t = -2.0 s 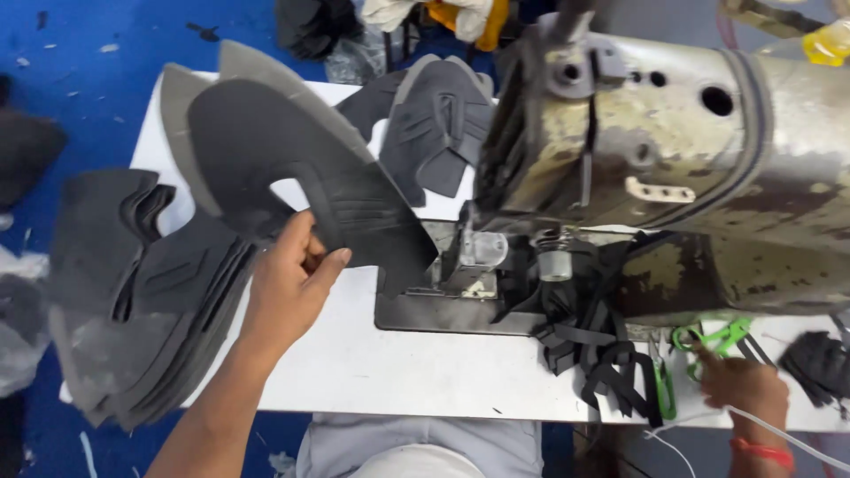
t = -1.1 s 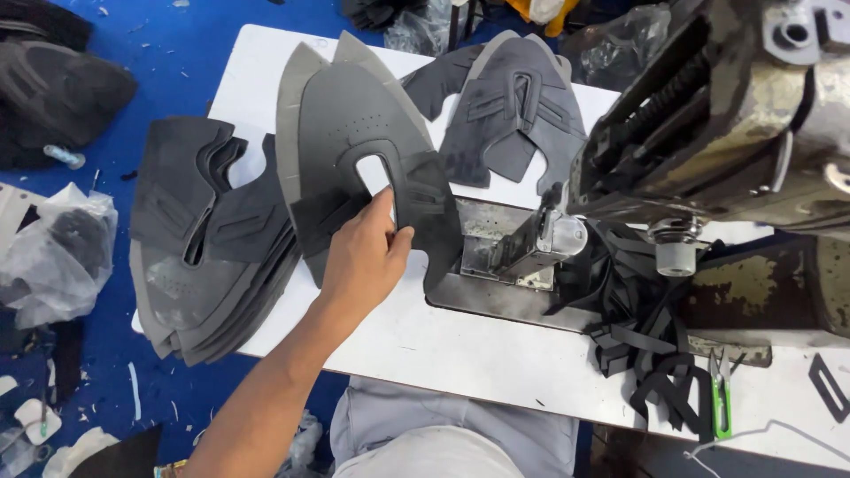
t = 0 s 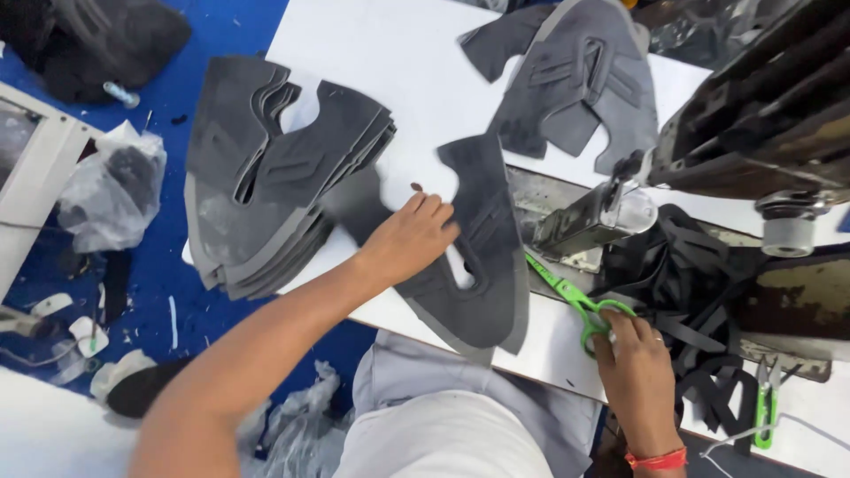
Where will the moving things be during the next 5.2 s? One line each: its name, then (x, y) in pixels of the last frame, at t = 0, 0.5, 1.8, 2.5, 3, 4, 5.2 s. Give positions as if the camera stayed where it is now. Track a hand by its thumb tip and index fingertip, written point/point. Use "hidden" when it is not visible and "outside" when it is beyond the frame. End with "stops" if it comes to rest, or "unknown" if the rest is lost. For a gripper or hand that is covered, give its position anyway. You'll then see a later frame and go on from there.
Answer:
dark grey shoe upper: (471, 272) (469, 277) outside (555, 117) stops
green-handled scissors: (575, 297) (581, 300) (581, 300) (581, 300) (581, 300) (581, 300) (553, 273)
left hand: (432, 239)/(434, 234) (448, 247)/(440, 205) outside (620, 152)/(634, 151) (608, 199)/(600, 191) (607, 249)/(631, 255) (498, 351)/(530, 333)
right hand: (594, 340)/(605, 313) (522, 356)/(525, 326) (525, 338)/(534, 331) (636, 279)/(647, 271) (611, 239)/(622, 231) (649, 251)/(673, 211) (579, 289)/(603, 259)

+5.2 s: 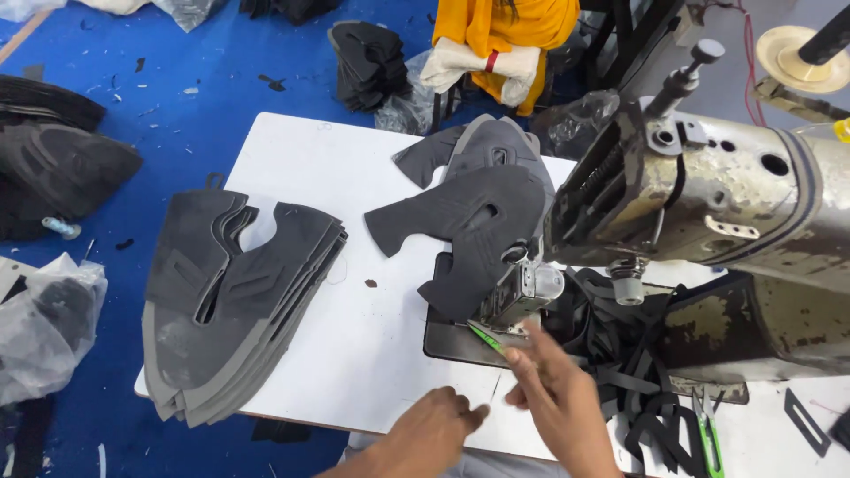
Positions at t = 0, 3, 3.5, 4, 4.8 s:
green-handled scissors: (497, 345) hidden (805, 434) (780, 402) (780, 402)
left hand: (457, 430)/(484, 407) (526, 332)/(526, 326) (522, 347)/(522, 342) (509, 272)/(509, 267) (501, 272)/(504, 263)

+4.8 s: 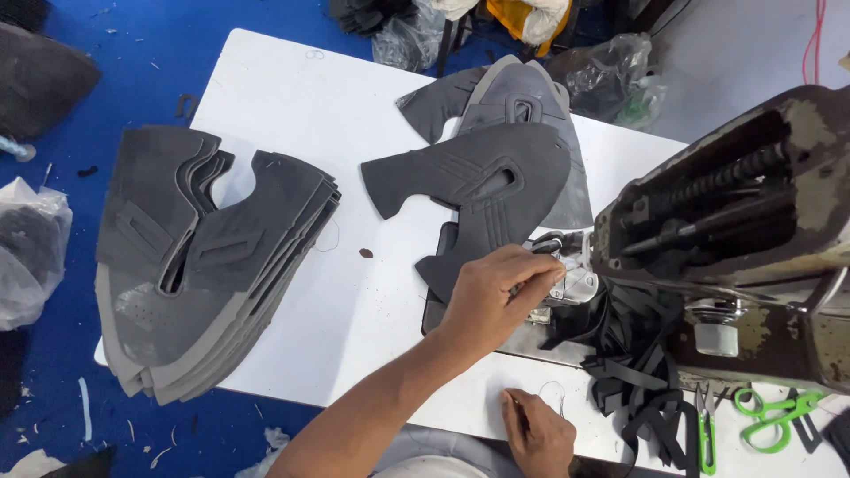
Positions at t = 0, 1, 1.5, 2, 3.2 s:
dark grey shoe upper: (487, 175) (487, 175) (487, 175) (487, 175) (506, 193)
left hand: (556, 277)/(559, 265) (568, 297)/(568, 242) (572, 282)/(574, 230) (605, 334)/(593, 278) (496, 202)/(487, 162)
right hand: (504, 395)/(512, 393) (580, 297)/(588, 277) (629, 351)/(623, 348) (473, 402)/(470, 402) (478, 387)/(485, 388)

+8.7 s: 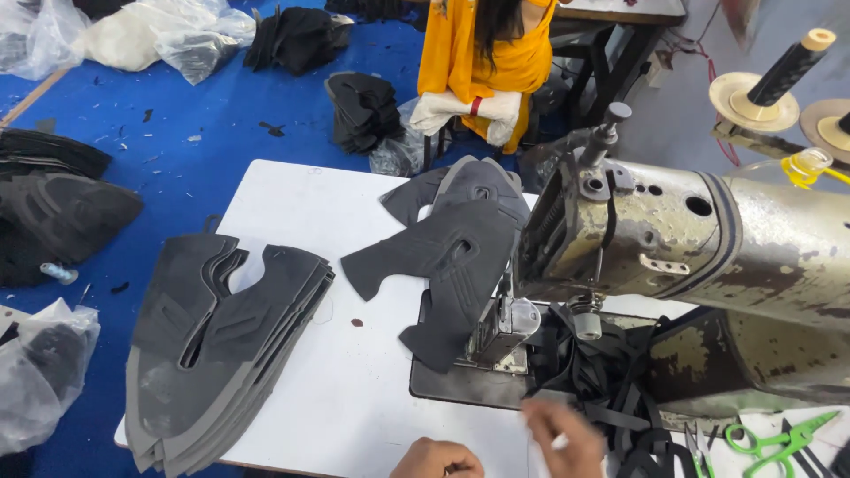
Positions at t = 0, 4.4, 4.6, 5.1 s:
dark grey shoe upper: (197, 343) (502, 406) (500, 375) (507, 356)
black U-shaped fabric strip: hidden hidden (615, 349) (626, 375)
left hand: (473, 476)/(474, 477) (445, 409)/(445, 360) (452, 336)/(459, 321) (458, 345)/(468, 338)
right hand: (527, 417)/(525, 406) (567, 463)/(574, 442) (561, 367)/(563, 351) (585, 369)/(578, 360)

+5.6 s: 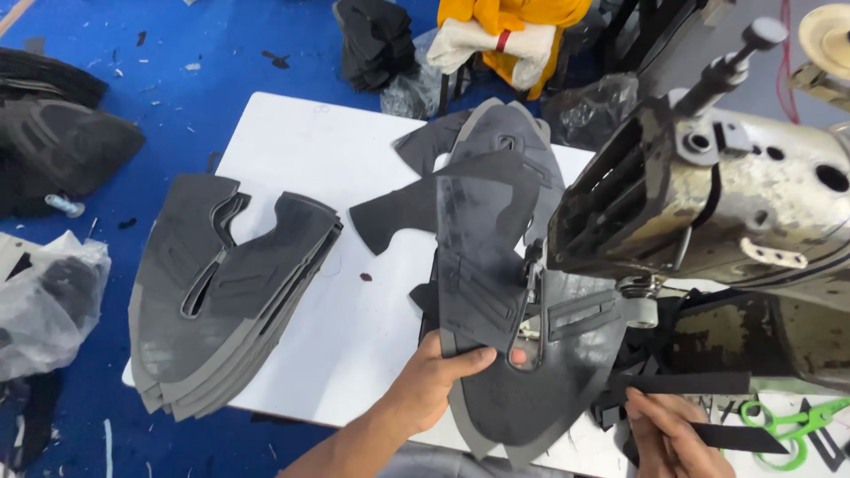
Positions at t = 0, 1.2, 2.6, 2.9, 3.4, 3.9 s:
dark grey shoe upper: (525, 339) (503, 334) (519, 332) (520, 329) (496, 327) (487, 315)
black U-shaped fabric strip: (677, 394) (508, 316) (508, 334) (508, 327) (505, 308) (501, 304)
right hand: (633, 412)/(638, 395) (516, 366)/(504, 331) (543, 373)/(556, 364) (560, 358)/(574, 347) (509, 322)/(508, 308) (512, 307)/(510, 288)

